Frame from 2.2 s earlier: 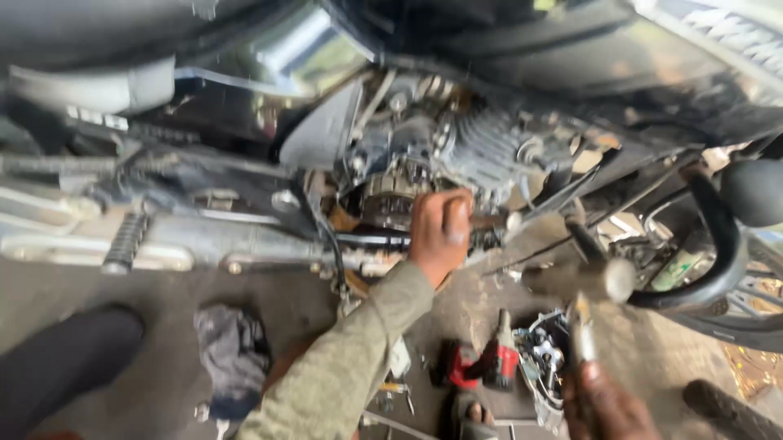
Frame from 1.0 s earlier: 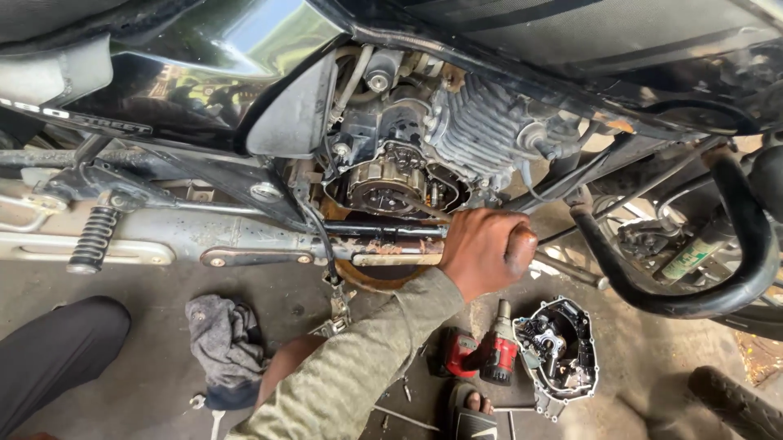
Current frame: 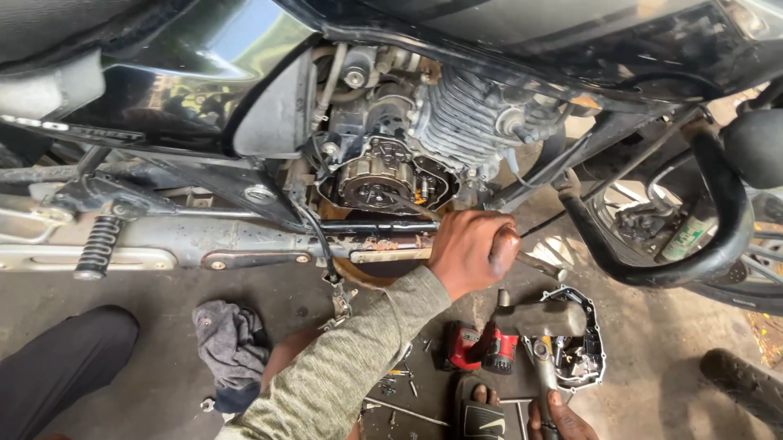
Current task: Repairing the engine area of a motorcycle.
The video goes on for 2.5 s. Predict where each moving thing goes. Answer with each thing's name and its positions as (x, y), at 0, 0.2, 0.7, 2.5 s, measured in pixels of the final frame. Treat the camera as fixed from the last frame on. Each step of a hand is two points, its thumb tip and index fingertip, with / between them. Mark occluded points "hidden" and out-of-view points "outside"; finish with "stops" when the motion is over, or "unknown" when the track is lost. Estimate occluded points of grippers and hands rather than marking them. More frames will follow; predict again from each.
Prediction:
metal hammer: (542, 347) (544, 349) (558, 353) hidden
long steel rod tool: (471, 233) (474, 234) (476, 239) (452, 244)
left hand: (509, 238)/(503, 242) (510, 234)/(503, 237) (512, 247)/(507, 249) (493, 247)/(487, 250)

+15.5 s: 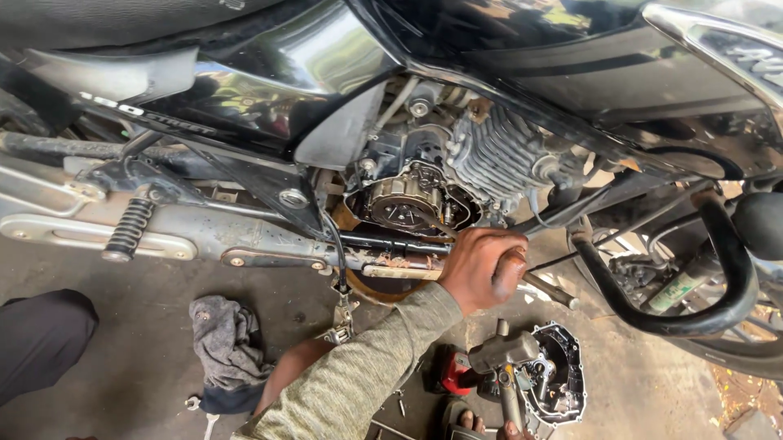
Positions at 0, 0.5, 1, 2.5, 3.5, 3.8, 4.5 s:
long steel rod tool: (502, 264) (510, 264) (516, 268) (516, 262) (522, 268) (506, 271) (506, 273)
left hand: (519, 260)/(516, 257) (518, 257)/(512, 263) (521, 251)/(509, 264) (524, 247)/(515, 252) (529, 254)/(520, 258) (524, 268)/(520, 272) (530, 274)/(519, 283)

